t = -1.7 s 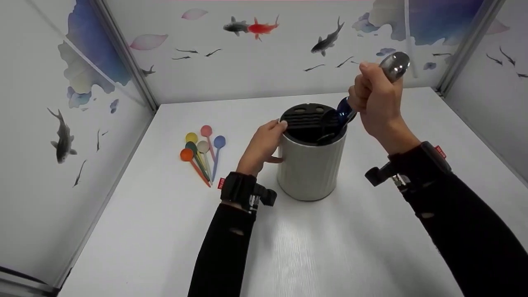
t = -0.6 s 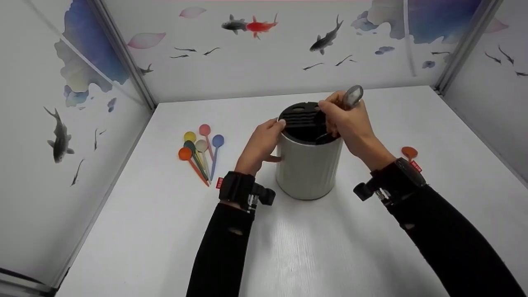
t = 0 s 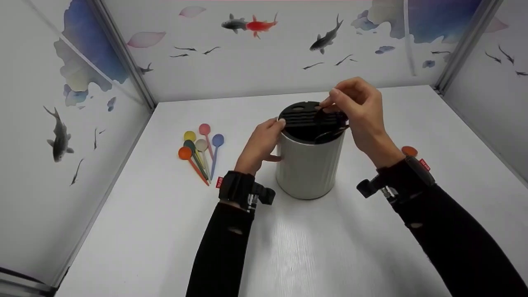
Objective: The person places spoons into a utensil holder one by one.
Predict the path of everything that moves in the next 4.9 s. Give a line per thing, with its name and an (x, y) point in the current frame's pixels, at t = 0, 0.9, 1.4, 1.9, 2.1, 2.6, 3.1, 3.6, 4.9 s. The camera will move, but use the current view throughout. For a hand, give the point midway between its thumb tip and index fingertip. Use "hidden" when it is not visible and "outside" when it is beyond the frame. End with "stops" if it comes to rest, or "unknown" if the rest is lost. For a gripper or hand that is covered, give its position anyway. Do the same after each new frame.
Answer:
orange plastic spoon: (409, 153) (409, 153) (409, 153) (409, 153) (409, 153) (410, 162) (406, 164) (400, 161) (382, 117)
right hand: (334, 95) (371, 79) (396, 104) (405, 137) (407, 152) (413, 166) (408, 168) (395, 164) (379, 110)

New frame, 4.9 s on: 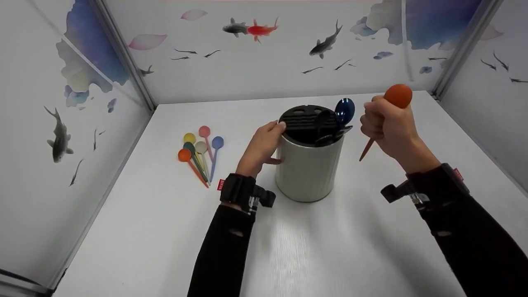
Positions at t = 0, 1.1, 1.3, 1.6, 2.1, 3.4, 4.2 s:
orange plastic spoon: (383, 120) (374, 93) (365, 97) (353, 103) (348, 107) (333, 131) (333, 131)
right hand: (378, 114) (367, 87) (360, 91) (347, 96) (332, 98) (363, 74) (333, 130)

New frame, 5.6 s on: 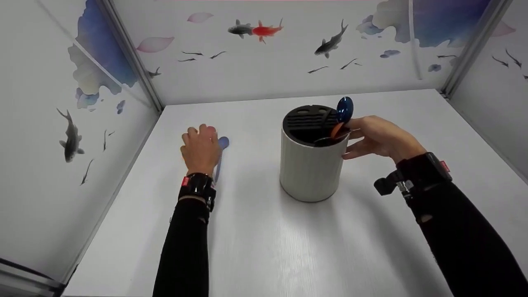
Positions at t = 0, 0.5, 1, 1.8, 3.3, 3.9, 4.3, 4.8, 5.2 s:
orange plastic spoon: (197, 164) (197, 164) (194, 164) (191, 167) (241, 127) (261, 102) (285, 96) (308, 105) (316, 116)
left hand: (216, 132) (203, 166) (202, 175) (196, 174) (253, 118) (272, 91) (295, 86) (326, 107) (335, 99)

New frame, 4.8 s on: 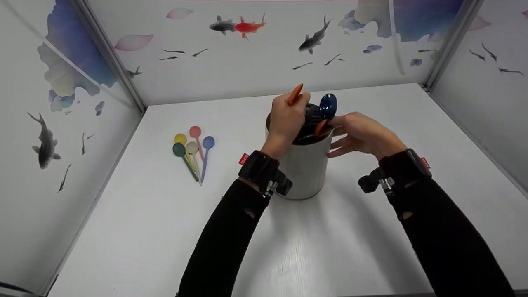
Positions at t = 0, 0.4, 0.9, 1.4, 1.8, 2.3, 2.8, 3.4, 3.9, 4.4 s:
orange plastic spoon: (290, 102) (299, 113) (310, 126) stops
off-white plastic spoon: (196, 161) (196, 161) (196, 161) (196, 161) (196, 161) (196, 161) (196, 161) (194, 155) (195, 157) (195, 149)
left hand: (308, 105) (316, 96) (302, 76) (272, 72) (237, 81) (209, 119) (206, 155) (207, 166) (208, 168) (206, 161)

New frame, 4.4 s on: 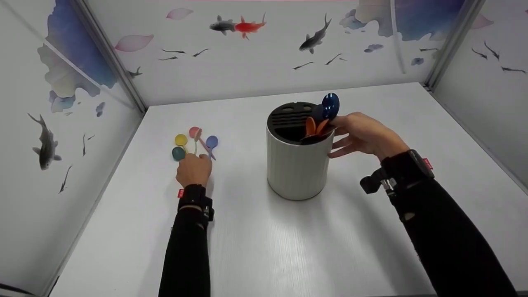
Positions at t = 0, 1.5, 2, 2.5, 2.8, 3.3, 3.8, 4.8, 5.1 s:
off-white plastic spoon: (196, 150) (238, 124) (257, 109) (271, 92) (287, 103) (294, 106) (309, 128) stops
left hand: (207, 162) (250, 114) (268, 98) (285, 81) (301, 93) (310, 105) (309, 92) (260, 98) (228, 113)

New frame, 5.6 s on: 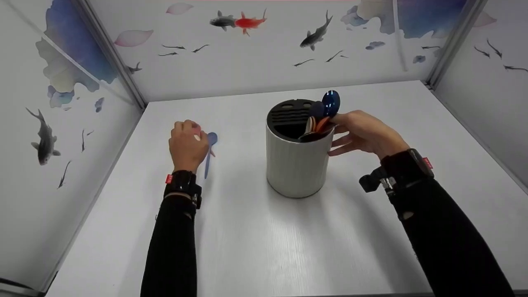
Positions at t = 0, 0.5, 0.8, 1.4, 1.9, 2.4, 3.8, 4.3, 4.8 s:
dark green plastic spoon: (180, 159) (180, 159) (180, 159) (182, 168) (187, 158) (199, 139) (253, 92) (286, 95) (295, 100)
left hand: (205, 131) (192, 156) (192, 167) (196, 176) (197, 166) (212, 145) (265, 90) (298, 92) (312, 102)

